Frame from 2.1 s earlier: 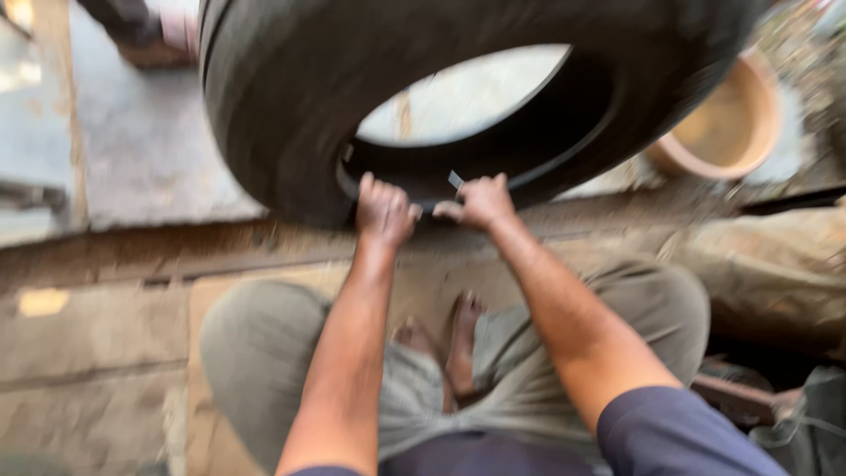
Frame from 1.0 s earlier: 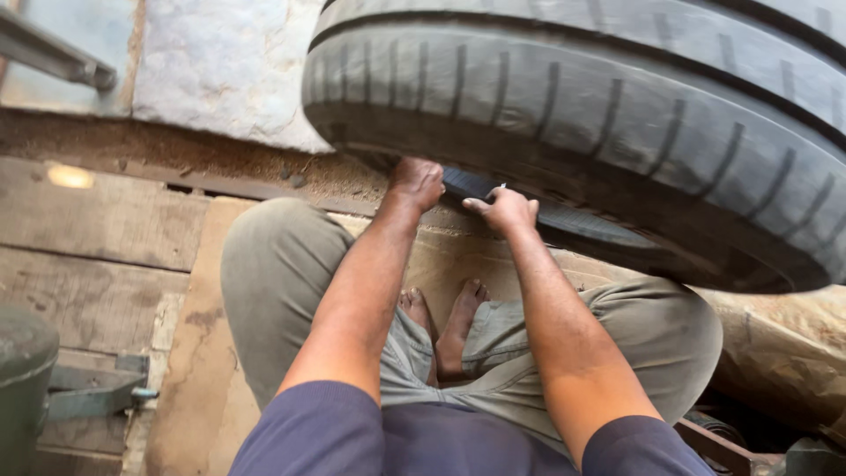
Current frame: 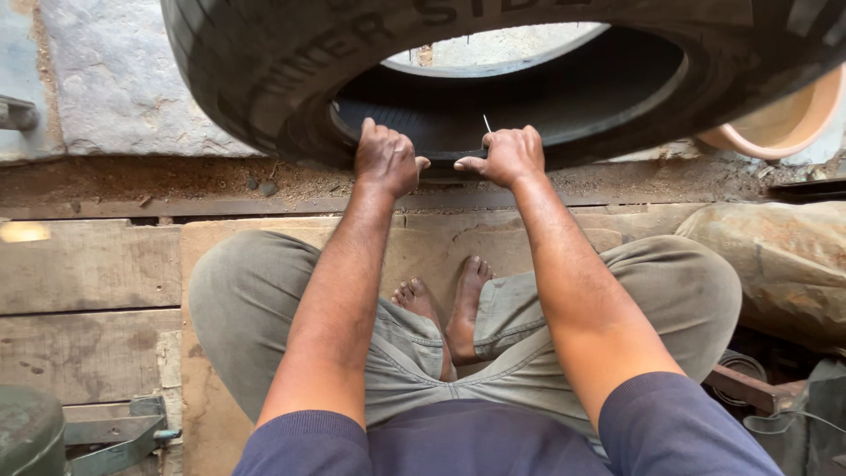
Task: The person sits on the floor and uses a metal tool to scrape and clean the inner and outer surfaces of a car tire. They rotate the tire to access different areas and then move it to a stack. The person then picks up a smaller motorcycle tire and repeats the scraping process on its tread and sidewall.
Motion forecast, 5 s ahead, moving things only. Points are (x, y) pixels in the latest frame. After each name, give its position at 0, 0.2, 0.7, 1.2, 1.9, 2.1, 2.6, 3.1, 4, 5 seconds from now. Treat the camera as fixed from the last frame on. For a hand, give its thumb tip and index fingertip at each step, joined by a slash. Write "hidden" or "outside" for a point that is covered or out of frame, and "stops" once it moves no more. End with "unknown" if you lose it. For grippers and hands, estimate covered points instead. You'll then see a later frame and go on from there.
black car tire: (476, 16) (388, 26) (473, 50) (441, 26) (502, 89) (504, 87) (501, 81) (377, 22) (390, 12) (507, 28)
bent metal scraping tool: (488, 127) (483, 127) (478, 127) (508, 113) (516, 141) (517, 140) (512, 137) (512, 121) stops
left hand: (430, 163)/(392, 163) (433, 163)/(398, 161) (429, 155)/(395, 156) (420, 170)/(380, 155) (416, 179)/(388, 171) (418, 175)/(390, 170) (414, 174)/(383, 164) (421, 167)/(381, 156) (418, 166)/(373, 157) (423, 170)/(384, 161)
right hand: (453, 170)/(490, 160) (454, 167)/(488, 154) (441, 153)/(479, 150) (476, 172)/(503, 149) (487, 177)/(512, 168) (489, 175)/(513, 166) (487, 175)/(510, 165) (491, 168)/(516, 155) (488, 170)/(511, 157) (488, 170)/(509, 157)

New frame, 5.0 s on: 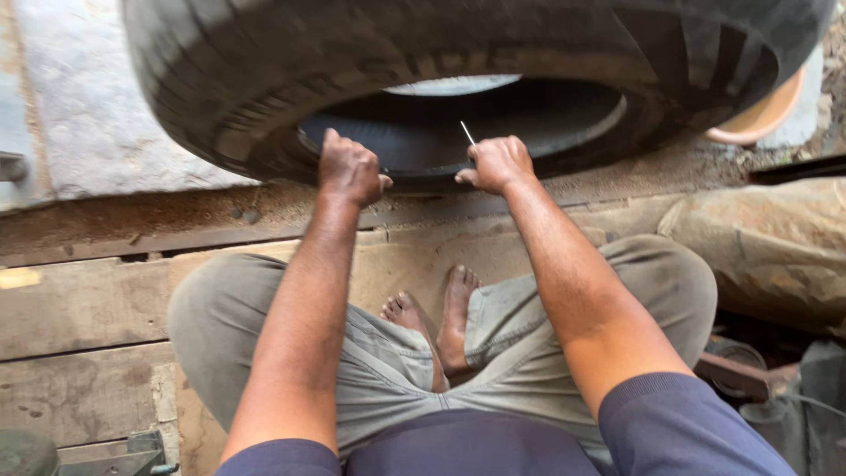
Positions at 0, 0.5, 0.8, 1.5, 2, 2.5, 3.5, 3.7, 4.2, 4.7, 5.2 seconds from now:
black car tire: (456, 46) (471, 60) (417, 18) outside outside outside outside outside outside outside (304, 27)
bent metal scraping tool: (469, 136) (476, 146) (444, 172) (441, 176) (442, 176) (434, 186) (433, 178) (432, 174) (433, 177) (423, 184) (422, 189)
left hand: (392, 187)/(353, 182) (389, 198)/(366, 194) (360, 211)/(354, 212) (359, 222)/(355, 219) (355, 223)/(355, 218) (353, 229)/(354, 222) (346, 208)/(343, 210) (349, 208)/(346, 212) (346, 206)/(344, 206) (362, 231)/(336, 224) (371, 242)/(346, 240)
right hand: (456, 182)/(475, 167) (456, 190)/(478, 179) (436, 217)/(453, 199) (432, 221)/(448, 199) (429, 225)/(444, 203) (416, 230)/(440, 207) (410, 219)/(439, 202) (412, 219)/(441, 201) (410, 217)/(438, 200) (399, 225)/(435, 210) (402, 230)/(436, 213)

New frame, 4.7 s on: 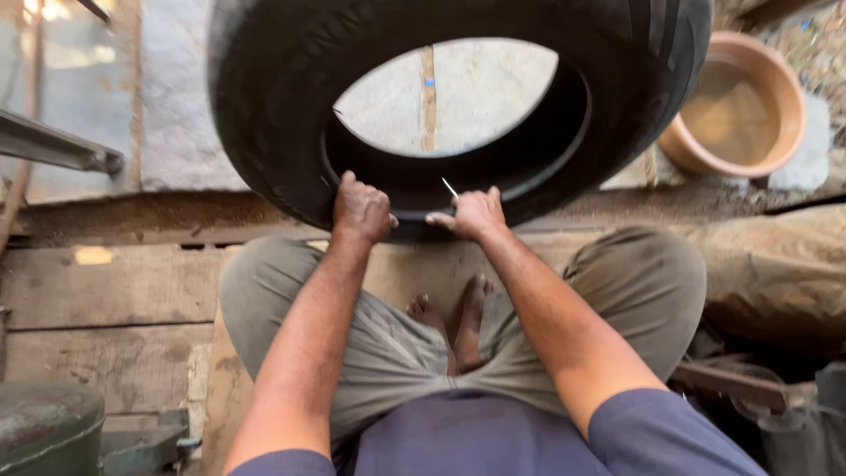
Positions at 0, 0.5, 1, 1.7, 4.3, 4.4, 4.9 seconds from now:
black car tire: (449, 24) (367, 53) (373, 78) (429, 94) hidden hidden hidden
bent metal scraping tool: (451, 189) (450, 192) (453, 192) (454, 199) (459, 162) (469, 194) (506, 165)
left hand: (395, 223)/(374, 216) (402, 234)/(381, 230) (415, 232)/(390, 230) (407, 225)/(387, 228) unknown
right hand: (428, 222)/(459, 215) (430, 225)/(460, 216) (434, 229)/(462, 219) (425, 223)/(456, 222) (472, 192)/(454, 167) (477, 183)/(464, 146) (514, 165)/(503, 155)

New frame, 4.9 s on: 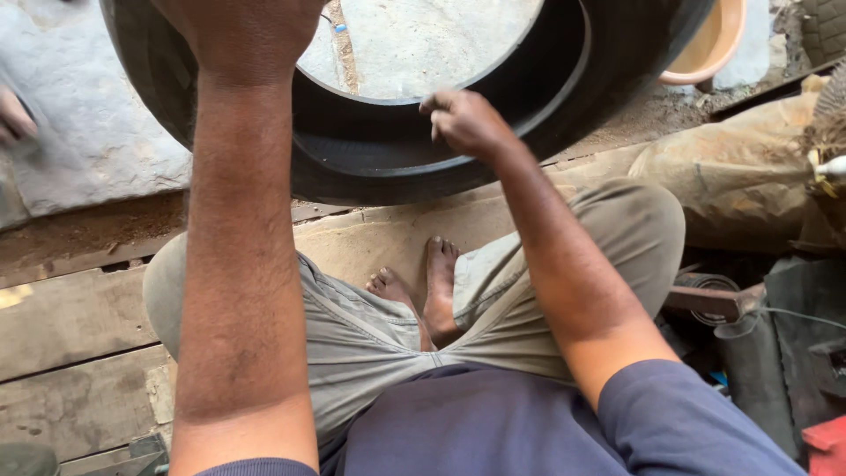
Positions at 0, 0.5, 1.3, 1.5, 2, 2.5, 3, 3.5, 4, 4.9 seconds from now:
black car tire: hidden (421, 145) (389, 143) (385, 142) outside outside outside outside outside outside
bent metal scraping tool: (434, 116) (499, 85) (425, 140) (430, 130) (414, 131) (421, 109) (420, 107) (440, 73) outside (607, 56)
right hand: (442, 115)/(428, 106) (512, 97)/(503, 96) (434, 146)/(436, 144) (440, 136)/(442, 138) (416, 124)/(409, 125) (428, 118)/(424, 122) (426, 115)/(422, 121) (447, 97)/(439, 68) outside (566, 33)/outside

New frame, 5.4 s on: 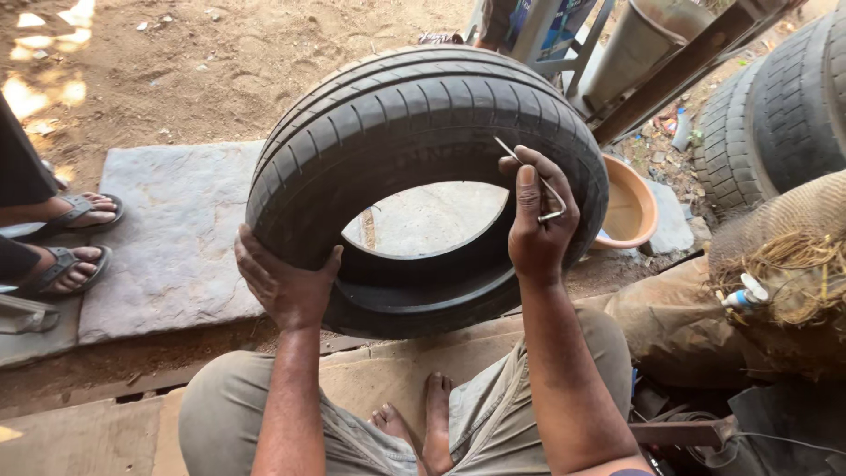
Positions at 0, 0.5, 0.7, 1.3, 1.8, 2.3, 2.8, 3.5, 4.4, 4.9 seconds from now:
black car tire: (426, 156) (479, 141) (504, 137) (487, 124) (481, 125) (479, 128) stops
bent metal scraping tool: (542, 185) (557, 184) (573, 166) (556, 141) (530, 157) (528, 161) (521, 165) (520, 164) (530, 163) (521, 164)
left hand: (341, 250)/(242, 229) (463, 115)/(415, 68) (505, 96)/(450, 64) (488, 83)/(426, 62) (484, 90)/(421, 71) (475, 90)/(413, 73) stops
right hand: (530, 173)/(524, 153) (536, 157)/(531, 144) (549, 140)/(545, 140) (526, 117)/(525, 111) (502, 126)/(507, 124) (503, 125)/(510, 124) (499, 127)/(505, 128) (499, 124)/(503, 126) (504, 125)/(508, 125) (493, 128)/(499, 124)

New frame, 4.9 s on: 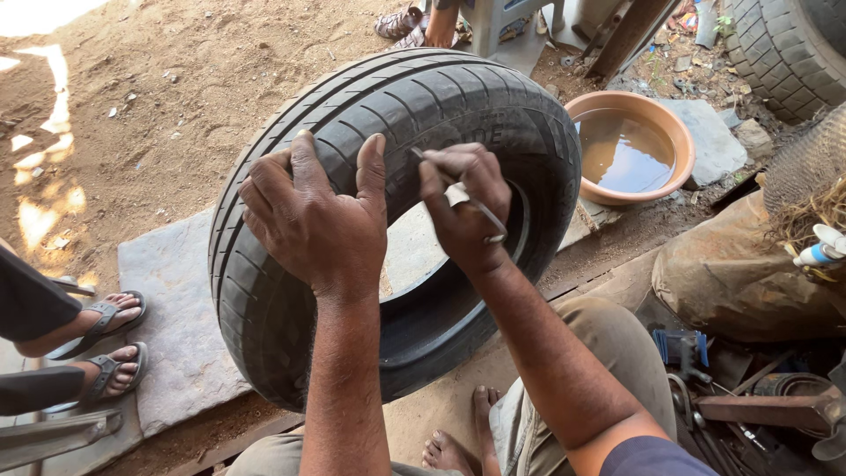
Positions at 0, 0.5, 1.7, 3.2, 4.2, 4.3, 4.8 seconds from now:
bent metal scraping tool: (473, 202) (473, 204) (480, 200) (503, 176) (516, 171) (506, 176) (519, 169)
left hand: (382, 141)/(302, 143) (386, 141)/(305, 142) (384, 141)/(303, 142) (348, 163)/(276, 161) stops
right hand: (426, 168)/(432, 164) (432, 168)/(437, 163) (434, 161)/(438, 159) (474, 142)/(472, 145) (484, 138)/(483, 139) (479, 142)/(479, 143) (487, 137)/(485, 138)

